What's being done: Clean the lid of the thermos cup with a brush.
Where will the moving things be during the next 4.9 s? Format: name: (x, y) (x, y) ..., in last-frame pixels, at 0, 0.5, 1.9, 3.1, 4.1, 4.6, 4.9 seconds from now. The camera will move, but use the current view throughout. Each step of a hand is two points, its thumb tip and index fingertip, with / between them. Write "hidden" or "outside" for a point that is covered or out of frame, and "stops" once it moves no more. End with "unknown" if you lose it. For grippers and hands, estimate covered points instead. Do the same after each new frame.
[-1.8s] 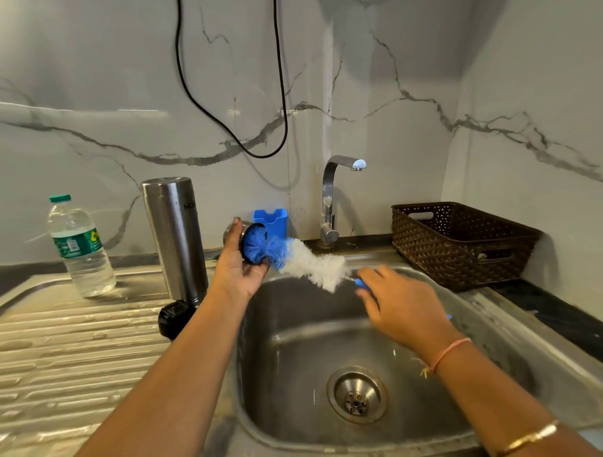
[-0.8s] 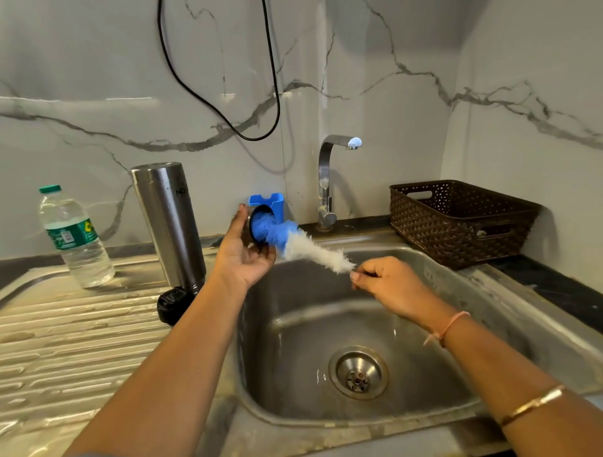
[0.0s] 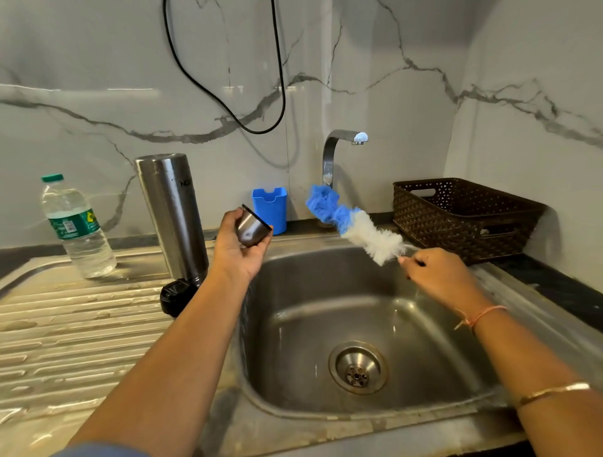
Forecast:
small stainless steel thermos lid: (252, 227) (268, 241) (262, 247) (277, 241) (259, 238) (237, 252) (265, 236)
blue and white bottle brush: (379, 244) (357, 241) (340, 233) (338, 258) (332, 263) (299, 271) (329, 250)
left hand: (248, 206)/(250, 211) (264, 220)/(260, 236) (250, 239)/(255, 243) (269, 235)/(273, 229) (245, 240)/(254, 235) (234, 242)/(243, 234) (251, 236)/(261, 231)
right hand: (399, 258)/(414, 282) (385, 263)/(389, 276) (363, 252)/(363, 262) (362, 278)/(376, 292) (356, 284)/(373, 297) (324, 283)/(336, 305) (350, 268)/(352, 286)

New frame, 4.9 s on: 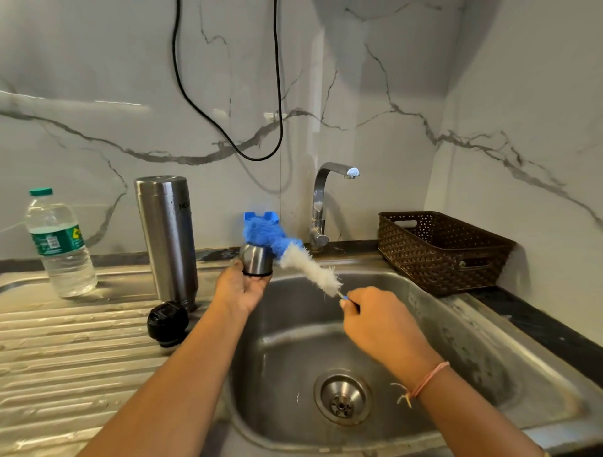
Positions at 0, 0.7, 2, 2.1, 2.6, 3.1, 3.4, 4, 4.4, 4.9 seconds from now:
small stainless steel thermos lid: (256, 260) (262, 256) (244, 265) (242, 265) (251, 258) (235, 247) (242, 249) stops
blue and white bottle brush: (322, 277) (329, 278) (340, 277) (343, 283) (322, 298) (316, 276) (318, 284) (322, 280) (323, 274) (321, 288)
left hand: (243, 260)/(252, 254) (250, 259)/(258, 253) (233, 244)/(254, 268) (231, 248)/(254, 267) (254, 243)/(251, 256) (239, 228)/(239, 242) (241, 227)/(248, 239) (240, 225)/(249, 239) (235, 224)/(246, 241) (244, 224)/(250, 238)
right hand: (342, 296)/(343, 314) (350, 297)/(358, 318) (363, 295)/(377, 316) (368, 300)/(384, 323) (344, 312)/(342, 333) (344, 291)/(353, 287) (346, 294)/(359, 308) (346, 282)/(347, 302) (346, 288)/(359, 303) (344, 292)/(349, 318)

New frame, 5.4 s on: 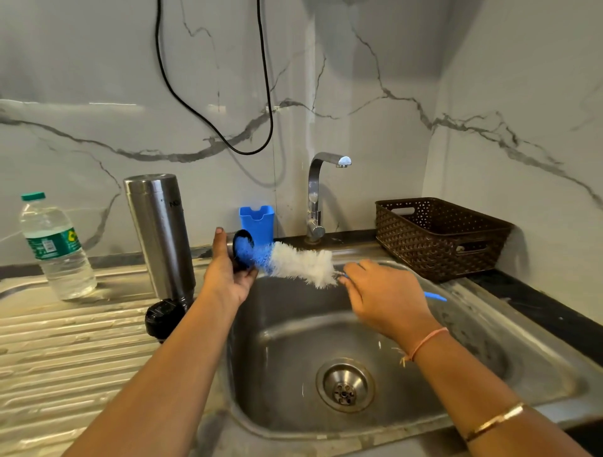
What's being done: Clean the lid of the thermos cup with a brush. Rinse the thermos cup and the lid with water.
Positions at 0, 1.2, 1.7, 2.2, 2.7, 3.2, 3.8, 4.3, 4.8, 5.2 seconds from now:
small stainless steel thermos lid: (238, 250) (276, 272) (276, 245) (289, 297) (249, 310) (110, 365) (139, 369) (140, 375) stops
blue and white bottle brush: (317, 269) (376, 272) (377, 258) (369, 266) (365, 266) (352, 276) (353, 276) (334, 253) (288, 187) (261, 172)
left hand: (230, 227)/(243, 245) (292, 269)/(268, 244) (291, 255)/(270, 227) (302, 302)/(289, 271) (262, 320)/(257, 282) (118, 384)/(130, 326) (153, 407)/(149, 307) (100, 283)/(96, 285) (94, 294)/(79, 287) (98, 300)/(87, 288)
right hand: (344, 273)/(352, 281) (394, 282)/(399, 305) (395, 270)/(410, 292) (390, 274)/(408, 297) (384, 279)/(402, 302) (370, 289)/(388, 314) (369, 289)/(384, 310) (350, 268)/(364, 288) (303, 177)/(311, 176) (274, 150)/(281, 151)

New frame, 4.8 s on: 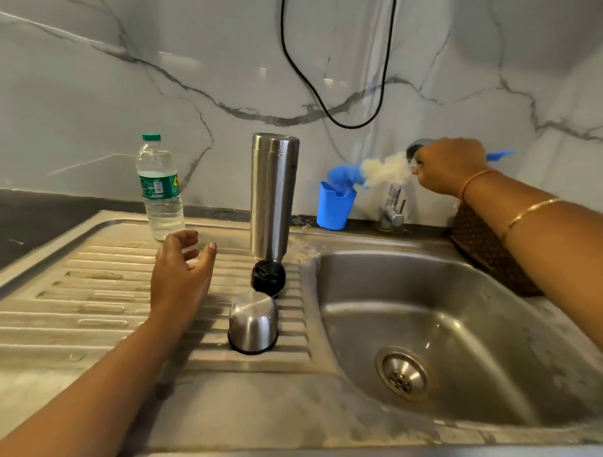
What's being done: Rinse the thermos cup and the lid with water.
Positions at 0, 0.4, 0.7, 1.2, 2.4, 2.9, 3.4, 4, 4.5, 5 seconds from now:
blue and white bottle brush: (396, 170) (365, 149) (356, 160) (355, 157) (366, 155) stops
tall stainless steel thermos: (273, 198) (273, 198) (273, 198) (273, 198) (273, 200) (383, 207) (442, 278) (444, 267) (446, 273) (443, 274)
chrome faucet handle: (397, 218) (397, 218) (397, 218) (397, 218) (397, 218) (397, 218) hidden hidden (399, 205) hidden
left hand: (213, 241)/(197, 231) (214, 247)/(204, 234) (220, 252)/(215, 237) (213, 249)/(210, 236) (297, 214)/(255, 183) (407, 239)/(372, 195) (413, 281)/(441, 218) (391, 225)/(412, 200) (396, 225)/(410, 203) (399, 224)/(410, 201)
right hand: (418, 162)/(423, 162) (386, 128)/(389, 130) (371, 141)/(373, 143) (369, 133)/(366, 129) (412, 290)/(403, 268) (428, 248)/(397, 275) (448, 242)/(426, 250) (422, 270)/(456, 241) (424, 272)/(454, 251) (422, 273)/(451, 250)

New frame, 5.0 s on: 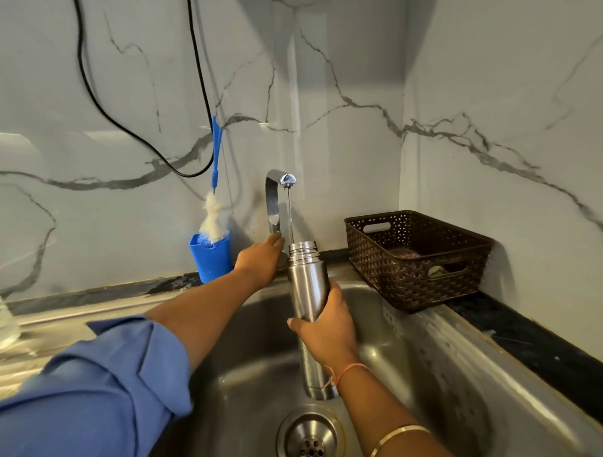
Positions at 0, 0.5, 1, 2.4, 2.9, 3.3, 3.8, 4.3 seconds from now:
tall stainless steel thermos: (312, 314) (309, 318) (293, 295) (308, 279) (310, 280) (311, 275) (314, 270) (304, 268)
left hand: (277, 263)/(286, 234) (329, 247)/(322, 247) (292, 226)/(286, 229) (320, 201)/(319, 202) (291, 214)/(287, 215) (304, 212)/(281, 215) (340, 271)/(313, 271) (305, 230)/(280, 238)
right hand: (287, 319)/(324, 282) (282, 321)/(314, 284) (301, 291)/(304, 303) (322, 300)/(289, 334) (347, 297)/(335, 310) (344, 299)/(317, 313) (344, 294)/(318, 304) (340, 290)/(312, 305)

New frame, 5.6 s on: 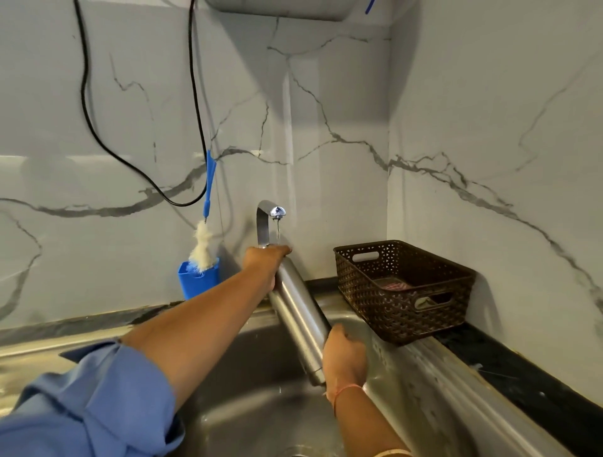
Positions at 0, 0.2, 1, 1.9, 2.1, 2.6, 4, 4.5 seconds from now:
tall stainless steel thermos: (300, 313) (296, 318) (288, 334) (291, 307) (294, 305) (296, 269) (306, 312) (306, 306)
left hand: (292, 247)/(276, 250) (295, 249)/(287, 249) (314, 265)/(312, 264) (304, 268)/(302, 285) (312, 278)/(308, 293) (314, 280)/(289, 255) (313, 281)/(301, 261) (300, 253)/(293, 255)
right hand: (337, 328)/(325, 345) (318, 334)/(301, 354) (268, 333)/(303, 301) (295, 306)/(279, 333) (306, 300)/(277, 329) (280, 320)/(281, 322) (349, 342)/(348, 338) (341, 353)/(328, 358)

